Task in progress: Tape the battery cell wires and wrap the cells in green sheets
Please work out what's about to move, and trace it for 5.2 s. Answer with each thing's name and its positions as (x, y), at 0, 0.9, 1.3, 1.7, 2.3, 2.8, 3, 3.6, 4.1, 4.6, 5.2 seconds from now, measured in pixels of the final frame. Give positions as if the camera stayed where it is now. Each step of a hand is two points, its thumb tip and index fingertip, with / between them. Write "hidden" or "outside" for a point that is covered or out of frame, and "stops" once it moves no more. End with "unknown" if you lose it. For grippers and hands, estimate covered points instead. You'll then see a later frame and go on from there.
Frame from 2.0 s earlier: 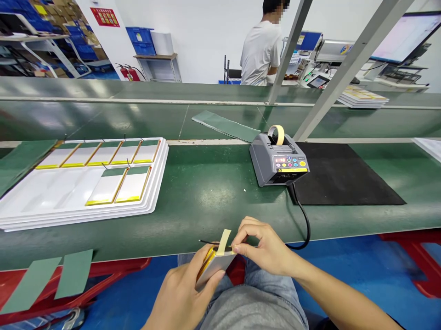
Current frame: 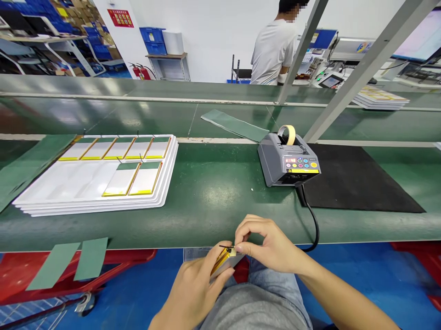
silver battery cell with yellow edge: (226, 262) (187, 301) (114, 328) (81, 313) (68, 318) (58, 326) (58, 321) outside (135, 312) (139, 307) (70, 230)
small green insulation sheet: (92, 258) (92, 258) (92, 258) (92, 258) (92, 258) (83, 269) (77, 268) (107, 294) (150, 281) (152, 269) (81, 204)
left hand: (229, 270)/(231, 246) (189, 289)/(189, 269) (112, 301)/(119, 290) (87, 291)/(95, 280) (76, 294)/(90, 272) (63, 286)/(81, 294) (56, 287)/(77, 294) (83, 329)/(90, 280) (136, 296)/(132, 249) (141, 277)/(167, 253) (68, 208)/(75, 203)
right hand: (235, 248)/(238, 250) (188, 249)/(185, 248) (119, 313)/(138, 281) (83, 296)/(108, 273) (67, 298)/(92, 276) (67, 288)/(85, 291) (63, 285)/(80, 291) (82, 268)/(105, 266) (106, 280)/(136, 279) (156, 281)/(124, 256) (175, 231)/(171, 220)

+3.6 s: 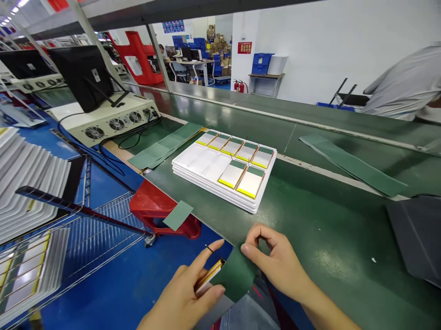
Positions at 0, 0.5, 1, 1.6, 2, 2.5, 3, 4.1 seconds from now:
silver battery cell with yellow edge: (215, 295) (277, 325) outside (225, 199) (219, 165) stops
small green insulation sheet: (236, 272) (281, 296) (309, 296) (231, 181) (225, 156) (229, 155) stops
left hand: (217, 288)/(215, 244) (265, 298)/(252, 243) (290, 291)/(286, 272) (225, 182)/(220, 178) (218, 152)/(213, 152) (216, 162)/(213, 158) (284, 187)/(287, 178) (380, 216)/(377, 214)
right hand: (241, 242)/(250, 250) (268, 272)/(271, 283) outside/(280, 258) (291, 252)/(279, 233) (283, 246)/(274, 239) (283, 241)/(275, 237) (343, 269)/(332, 261) outside

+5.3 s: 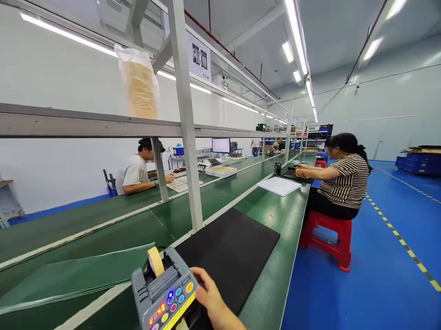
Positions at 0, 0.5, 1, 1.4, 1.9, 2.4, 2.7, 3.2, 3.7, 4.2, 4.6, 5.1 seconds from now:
long green sheet strip with white backing: (76, 280) (76, 280) (83, 280) (44, 325) outside hidden hidden hidden hidden hidden hidden hidden

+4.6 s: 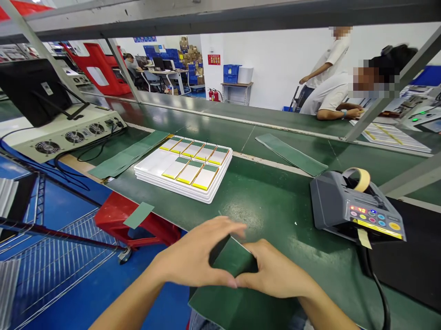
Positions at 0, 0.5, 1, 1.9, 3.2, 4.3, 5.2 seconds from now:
long green sheet strip with white backing: (233, 284) (227, 227) (245, 248) (234, 261) (231, 266) (226, 260) (151, 252)
left hand: (231, 283)/(238, 234) (200, 270)/(212, 248) (227, 303)/(243, 268) (231, 250)/(229, 252) (220, 245)/(220, 254) (204, 248)/(201, 240) (152, 228)/(156, 234)
right hand: (238, 278)/(238, 273) (259, 244)/(244, 234) (270, 217)/(258, 211) (262, 252)/(244, 246) (247, 249)/(247, 264) (243, 241)/(253, 265) (160, 261)/(167, 285)

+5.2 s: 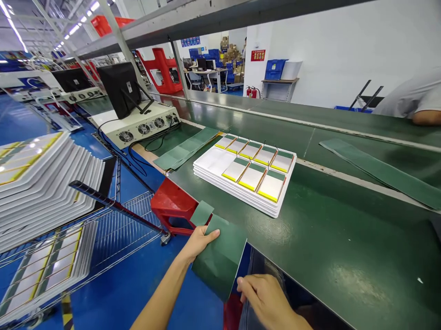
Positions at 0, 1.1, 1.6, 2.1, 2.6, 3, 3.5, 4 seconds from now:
long green sheet strip with white backing: (220, 257) (212, 258) (193, 305) (229, 306) (272, 303) (290, 309) outside outside
wide green insulation sheet: hidden hidden hidden hidden hidden hidden (296, 299) (279, 278)
left hand: (221, 230)/(222, 237) (209, 240)/(211, 253) (189, 294)/(190, 310) (222, 325)/(233, 314) (263, 310)/(268, 291) (284, 285)/(281, 275) (282, 318)/(281, 299) (266, 296)/(268, 283)
right hand: (240, 276)/(244, 305) (228, 249)/(226, 225) (234, 283)/(234, 287) (244, 305)/(238, 298) (290, 291)/(280, 289) (302, 292)/(295, 285) (322, 327)/(303, 300) (295, 305)/(282, 297)

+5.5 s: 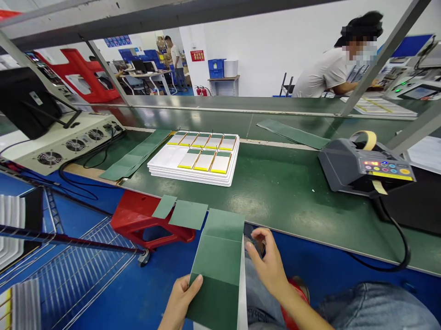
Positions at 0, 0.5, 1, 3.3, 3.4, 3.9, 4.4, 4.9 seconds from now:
long green sheet strip with white backing: (219, 273) (215, 289) (215, 313) (277, 305) (274, 321) outside (349, 299) (335, 278)
wide green insulation sheet: hidden (218, 261) (216, 279) (268, 232) stops
right hand: (247, 243)/(249, 233) (231, 273)/(229, 253) (228, 281)/(225, 275) (303, 278)/(287, 263) (296, 285)/(282, 272) (318, 284)/(312, 290) (362, 279)/(342, 270) (342, 249)/(331, 256)

